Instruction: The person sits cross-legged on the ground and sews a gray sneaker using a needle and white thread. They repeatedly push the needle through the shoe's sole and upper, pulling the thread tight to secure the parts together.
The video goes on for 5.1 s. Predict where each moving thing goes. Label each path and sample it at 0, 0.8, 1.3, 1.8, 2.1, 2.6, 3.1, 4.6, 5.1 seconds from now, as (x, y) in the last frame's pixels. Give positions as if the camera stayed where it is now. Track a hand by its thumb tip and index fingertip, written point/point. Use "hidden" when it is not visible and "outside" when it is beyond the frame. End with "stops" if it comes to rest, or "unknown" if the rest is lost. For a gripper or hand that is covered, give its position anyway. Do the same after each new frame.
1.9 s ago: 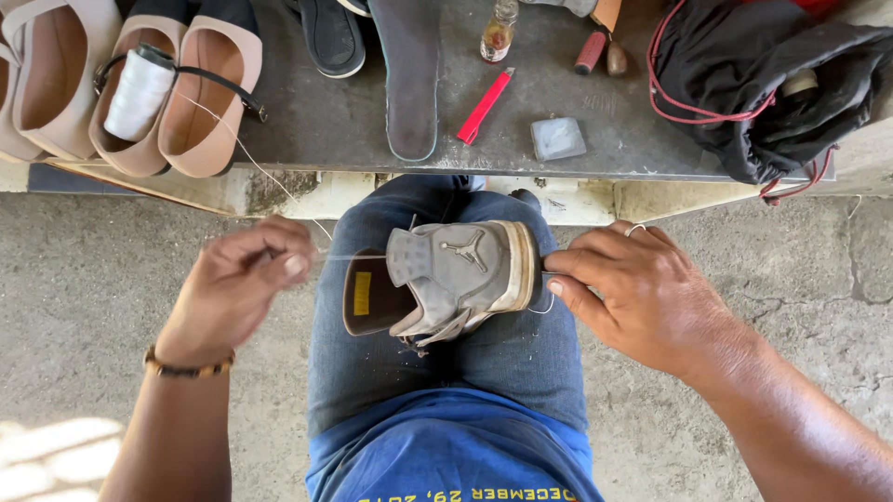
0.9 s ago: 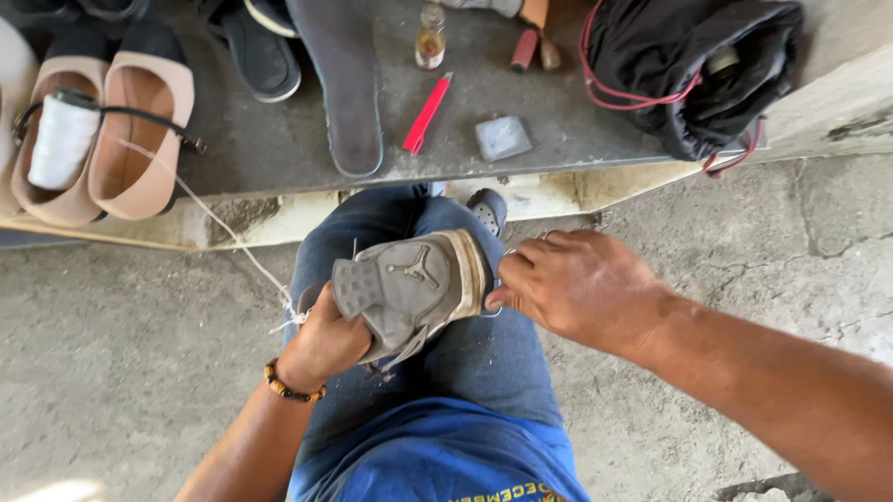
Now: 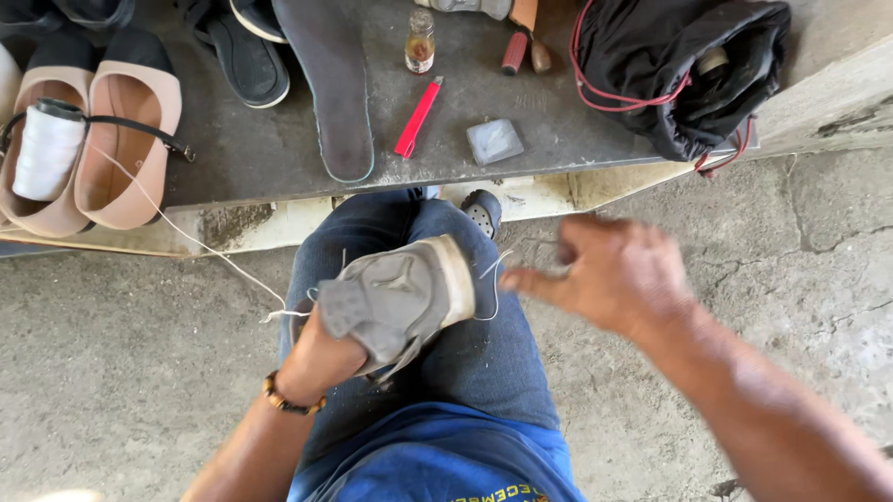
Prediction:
gray sneaker: (396, 298) (362, 311) (366, 309) (365, 311) (365, 311) (363, 310) (360, 308) (372, 354) (313, 355)
sewing awl needle: (555, 248) (460, 283) (477, 293) (695, 353) (468, 263) (456, 293) (501, 297) (472, 331) (490, 310)
white thread: (279, 307) (258, 310) (461, 286) (521, 274) (228, 298) (256, 295) (244, 317) (411, 360) (398, 366)
left hand: (389, 301)/(396, 275) (243, 313)/(208, 359) (306, 340)/(333, 321) (237, 356)/(236, 350) (229, 367)/(235, 352) (307, 337)/(282, 365) (261, 348)/(272, 344) (422, 422)/(384, 302) (335, 377)/(349, 217)
right hand: (505, 273)/(571, 266) (471, 296)/(461, 288) (504, 300)/(479, 285) (825, 333)/(804, 329) (456, 283)/(460, 305) (415, 327)/(462, 295) (471, 322)/(464, 285) (431, 356)/(423, 305) (446, 339)/(435, 282)

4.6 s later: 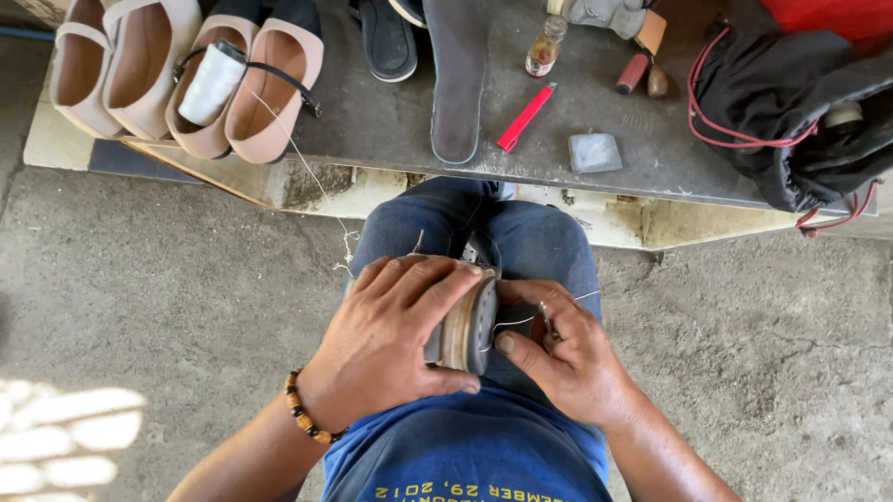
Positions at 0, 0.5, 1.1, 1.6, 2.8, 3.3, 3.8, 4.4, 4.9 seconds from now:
gray sneaker: (453, 321) (415, 301) (399, 281) (393, 279) (403, 264) (410, 261) (425, 267) (465, 291) (463, 286)
sewing awl needle: (547, 323) (569, 307) (571, 313) (523, 245) (621, 300) (651, 326) (683, 329) (583, 302) (530, 296)
white thread: (537, 310) (518, 291) (472, 265) (489, 202) (498, 234) (514, 240) (371, 213) stops
left hand: (486, 396)/(477, 274) (441, 321)/(470, 187) (394, 254)/(413, 169) (407, 257)/(408, 165) (389, 196)/(383, 158) (377, 179)/(354, 150) (442, 256)/(451, 152) (483, 322)/(503, 224) (477, 328)/(495, 219)
right hand: (503, 338)/(502, 290) (521, 325)/(519, 271) (535, 310)/(519, 306) (492, 260)/(495, 223) (586, 290)/(576, 293) (615, 310)/(613, 312) (652, 321)/(653, 312) (584, 323)/(559, 286) (551, 316)/(528, 284)

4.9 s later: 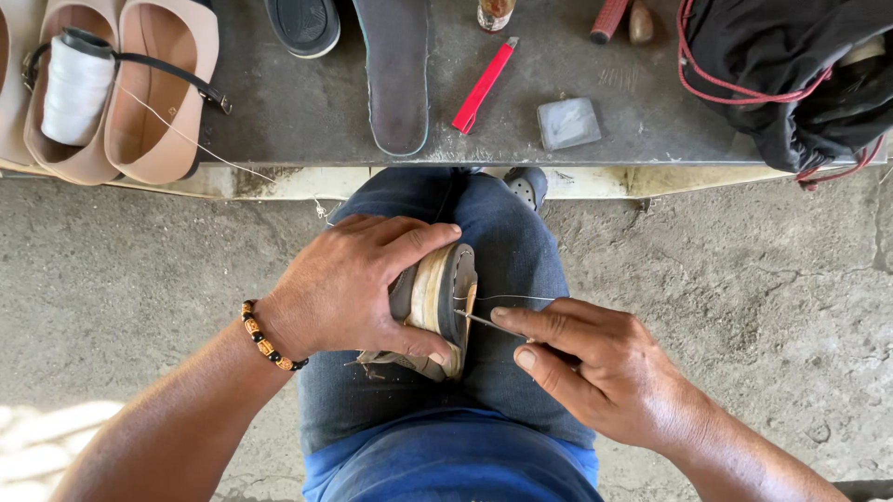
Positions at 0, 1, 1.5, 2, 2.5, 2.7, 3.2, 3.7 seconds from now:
gray sneaker: (426, 310) (448, 322) (437, 307) (403, 318) (418, 300) (408, 286) (395, 277) (384, 305)
sewing awl needle: (500, 328) (509, 335) (481, 312) (508, 319) (512, 317) (492, 306) (472, 288) (522, 309)
left hand: (444, 361)/(454, 230) (489, 379)/(466, 252) (483, 352)/(447, 231) (351, 318)/(329, 287) (439, 343)/(448, 324) (436, 329)/(446, 301) (429, 311)/(450, 289) (311, 345)/(314, 299)
right hand: (525, 352)/(496, 313) (561, 360)/(520, 328) (519, 334)/(487, 306) (549, 345)/(516, 309) (547, 332)/(517, 309) (524, 324)/(496, 304) (490, 302)/(504, 312) (508, 322)/(514, 305)

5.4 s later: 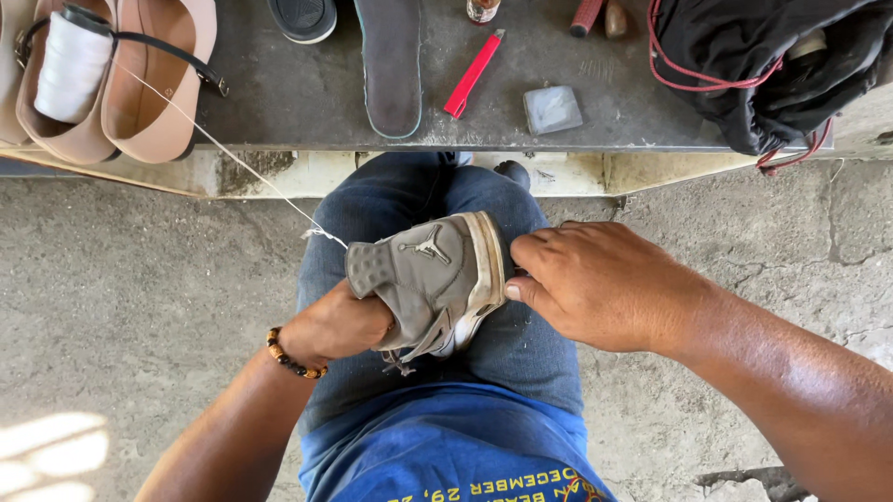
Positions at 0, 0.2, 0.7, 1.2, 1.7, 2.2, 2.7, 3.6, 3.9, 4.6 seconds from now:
gray sneaker: (430, 282) (425, 283) (454, 268) (446, 272) (417, 281) (383, 282) stops
sewing awl needle: (515, 272) (517, 274) (547, 261) (536, 265) (692, 286) (468, 275) (487, 269) (482, 255) (565, 320) (546, 261)
white thread: (314, 230) (310, 230) (321, 225) (316, 227) (579, 244) (230, 278) (464, 274) (279, 250) (478, 271) (282, 291)
left hand: (373, 298)/(384, 290) (381, 292)/(406, 287) (416, 277)/(453, 275) (432, 278)/(450, 265) (386, 302)/(411, 266) (185, 278)/(174, 323) (310, 286)/(319, 258) (249, 328)/(265, 302) (322, 302)/(321, 315) (259, 297)/(265, 292)
right hand: (506, 291)/(541, 282) (510, 294)/(544, 285) (521, 276)/(573, 266) (513, 281)/(568, 265) (683, 232)/(672, 266) (486, 283)/(463, 286) (504, 277)/(484, 267) (479, 269)/(478, 232) (594, 286)/(540, 345) (508, 274)/(502, 256)

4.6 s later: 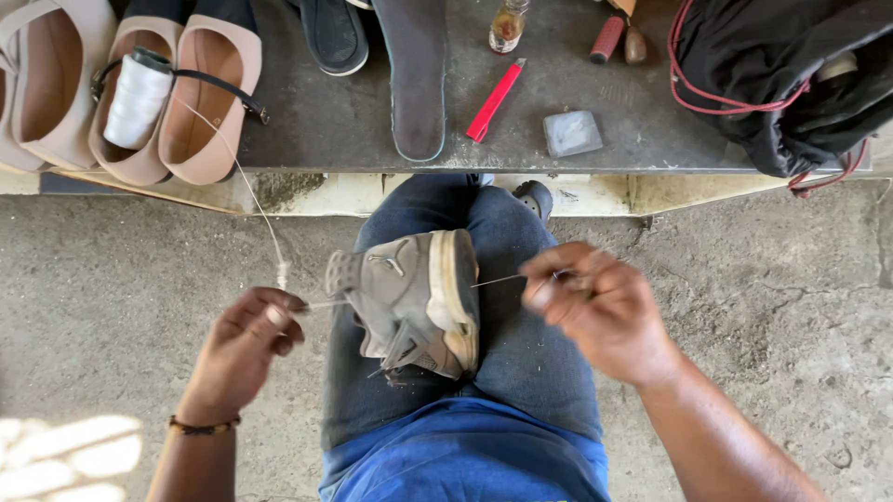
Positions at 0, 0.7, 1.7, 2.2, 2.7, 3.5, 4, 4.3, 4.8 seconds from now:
gray sneaker: (409, 301) (426, 300) (442, 303) (437, 293) (430, 301) (449, 289) stops
sewing awl needle: (569, 283) (515, 319) (507, 304) (487, 279) (459, 281) (525, 282) (533, 278) (538, 284) (530, 297)
white thread: (314, 304) (306, 213) (306, 213) (306, 213) (306, 213) (341, 271) (356, 290) (351, 293) (324, 271)
left hand: (293, 310)/(298, 305) (446, 335)/(432, 222) (456, 338)/(451, 219) (454, 322)/(434, 212) (442, 318)/(421, 211) (346, 305)/(356, 297) (329, 307)/(337, 300) (286, 312)/(299, 307) (421, 280)/(439, 283)
right hand: (531, 294)/(526, 276) (533, 349)/(511, 308) (541, 323)/(511, 298) (508, 288)/(489, 281) (473, 287)/(489, 292) (525, 293)/(533, 284) (535, 288)/(543, 288) (537, 289)/(543, 284) (531, 299)/(542, 288)

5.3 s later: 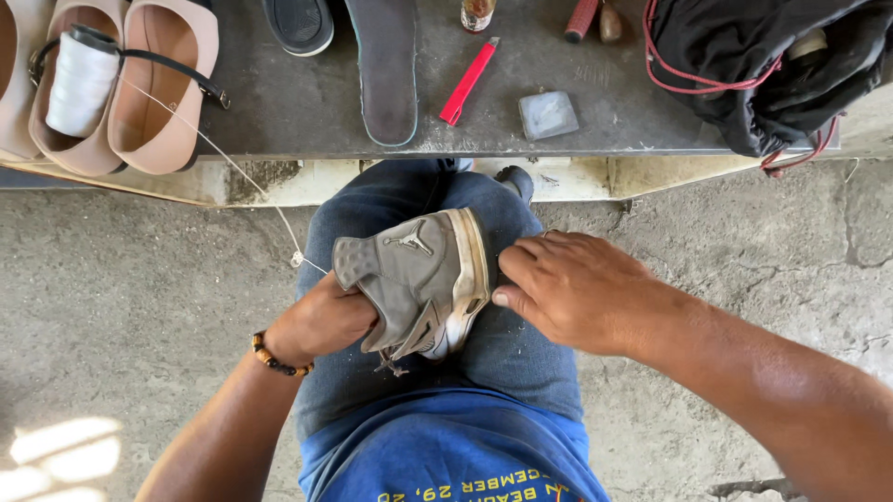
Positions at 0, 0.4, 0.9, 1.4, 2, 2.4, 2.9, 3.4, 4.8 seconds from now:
gray sneaker: (416, 282) (439, 273) (431, 276) (404, 279) (386, 286) (386, 286) (386, 286) (383, 289) (408, 283)
sewing awl needle: (517, 271) (527, 260) (534, 253) (540, 245) (520, 291) (491, 283) (684, 251) (486, 275) (632, 293)
white thread: (297, 258) (306, 256) (305, 259) (311, 251) (293, 257) (279, 283) (544, 254) (461, 262) (536, 253)
left hand: (386, 280)/(403, 278) (417, 275)/(439, 269) (409, 282)/(429, 281) (358, 312)/(360, 308) (283, 282)/(276, 301) (264, 286)/(256, 318) (174, 324)/(182, 344) (330, 312)/(328, 318) (409, 315)/(426, 286)
right hand: (499, 284)/(514, 276) (499, 282)/(549, 271) (501, 282)/(538, 265) (501, 288)/(550, 275) (522, 281)/(499, 291) (501, 281)/(481, 275) (706, 308)/(671, 289) (488, 274)/(504, 311) (612, 268)/(598, 285)

